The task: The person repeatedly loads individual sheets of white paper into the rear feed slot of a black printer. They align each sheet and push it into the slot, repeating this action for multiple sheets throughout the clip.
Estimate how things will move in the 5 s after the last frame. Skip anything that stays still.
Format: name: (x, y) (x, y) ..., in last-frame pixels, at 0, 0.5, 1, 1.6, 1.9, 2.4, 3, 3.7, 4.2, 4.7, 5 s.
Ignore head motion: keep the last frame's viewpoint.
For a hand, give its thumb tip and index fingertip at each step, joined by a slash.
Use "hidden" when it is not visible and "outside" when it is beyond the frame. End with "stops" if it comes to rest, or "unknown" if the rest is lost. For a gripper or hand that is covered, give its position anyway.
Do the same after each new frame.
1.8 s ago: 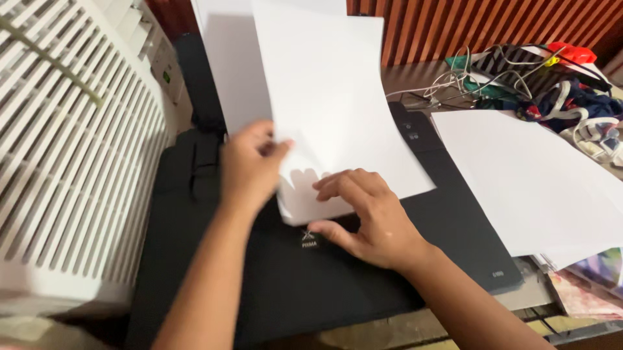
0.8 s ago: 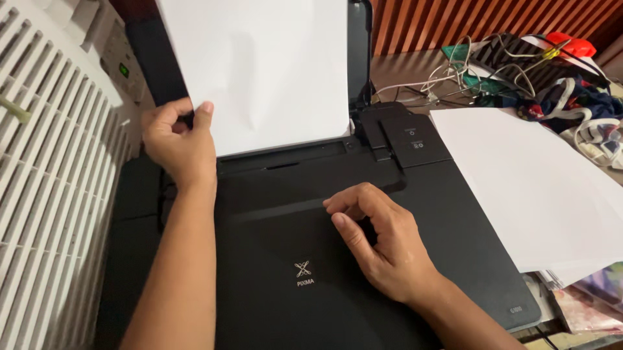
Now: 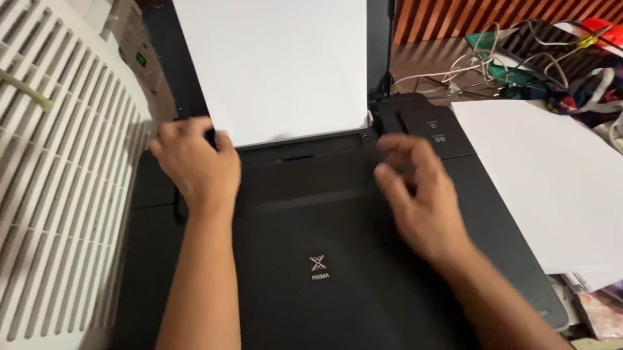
white paper sheet: (550, 183) (550, 183) (550, 183) (550, 183) (551, 169) (541, 182) (554, 177) (453, 126) (396, 179) (347, 155) (303, 61)
left hand: (221, 133)/(209, 126) (242, 145)/(217, 134) (251, 160)/(217, 137) (250, 158)/(222, 144) (247, 160)/(218, 144) (244, 162)/(216, 144) (242, 163)/(215, 146) (234, 166)/(212, 152) (241, 141)/(256, 161) (274, 139)/(277, 136) (207, 51)/(206, 51)
right hand: (380, 171)/(387, 146) (337, 129)/(365, 81) (482, 147)/(540, 118) (497, 213)/(527, 174) (529, 192)/(531, 188) (551, 196)/(554, 189) (543, 198)/(547, 202) (444, 146)/(449, 169) (315, 211)/(332, 205) (329, 215)/(334, 203) (391, 156)/(388, 149)

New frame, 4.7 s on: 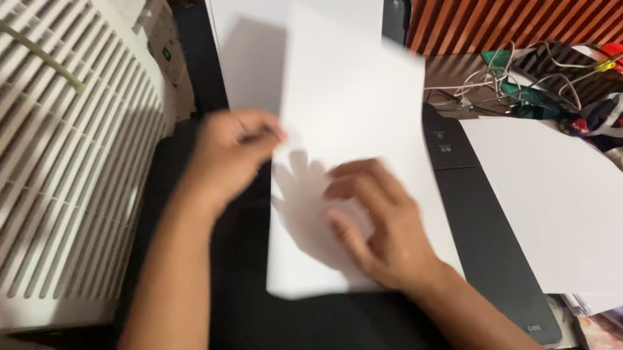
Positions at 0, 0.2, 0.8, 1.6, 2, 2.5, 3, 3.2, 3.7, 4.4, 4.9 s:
white paper sheet: (352, 156) (316, 62) (301, 64) (292, 56) (299, 97) stops
left hand: (283, 135)/(286, 133) (226, 48)/(225, 48) (219, 51)/(221, 52) (220, 79)/(220, 78) (223, 102)/(206, 86) (274, 138)/(223, 122) (285, 167)/(251, 136) (288, 173)/(255, 146) (289, 181)/(261, 158) stops
right hand: (330, 212)/(336, 200) (395, 159)/(392, 153) (393, 153)/(389, 149) (387, 156)/(383, 154) (385, 162)/(387, 151) (389, 164)/(390, 152) (513, 192)/(552, 171) (499, 254)/(547, 201) (515, 249)/(540, 200) (510, 255)/(539, 202) (525, 286)/(533, 207)

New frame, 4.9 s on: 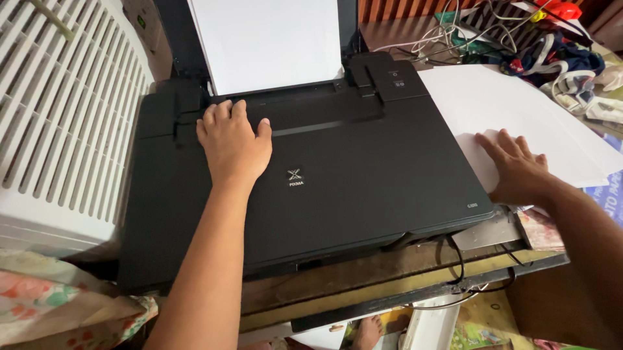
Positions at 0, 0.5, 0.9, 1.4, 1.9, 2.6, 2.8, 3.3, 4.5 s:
white paper sheet: (511, 126) (511, 126) (511, 126) (495, 109) (508, 126) (508, 126) (508, 126) (508, 126) (413, 96)
left hand: (264, 122)/(240, 106) (263, 123)/(240, 106) (264, 124)/(241, 105) (263, 123)/(240, 104) (263, 123)/(241, 105) (265, 122)/(244, 106) (265, 123)/(244, 107) (266, 123)/(244, 106) (290, 101)/(287, 93)
right hand: (475, 201)/(478, 135) (488, 190)/(484, 148) (492, 180)/(484, 154) (528, 79)/(524, 81) (409, 119)/(423, 91) (488, 169)/(564, 151) (491, 171)/(559, 152) (469, 179)/(500, 134) (415, 87)/(415, 80)

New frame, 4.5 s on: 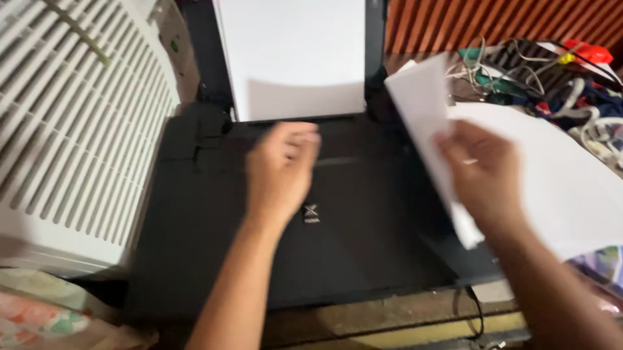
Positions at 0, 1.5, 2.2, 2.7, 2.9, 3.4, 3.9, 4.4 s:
white paper sheet: (436, 141) (278, 13) (308, 24) (307, 32) (302, 35) (294, 37) (295, 27) (295, 27)
left hand: (312, 140)/(310, 130) outside (244, 87)/(232, 76) (247, 81)/(239, 77) (245, 109)/(240, 103) (237, 95)/(225, 86) (272, 117)/(233, 88) (313, 118)/(308, 119)
right hand: (439, 135)/(439, 126) (367, 130)/(361, 133) (375, 27)/(377, 16) (373, 25)/(374, 19) (369, 42)/(373, 41) (361, 73)/(384, 52) (342, 107)/(372, 70) (465, 128)/(503, 107)

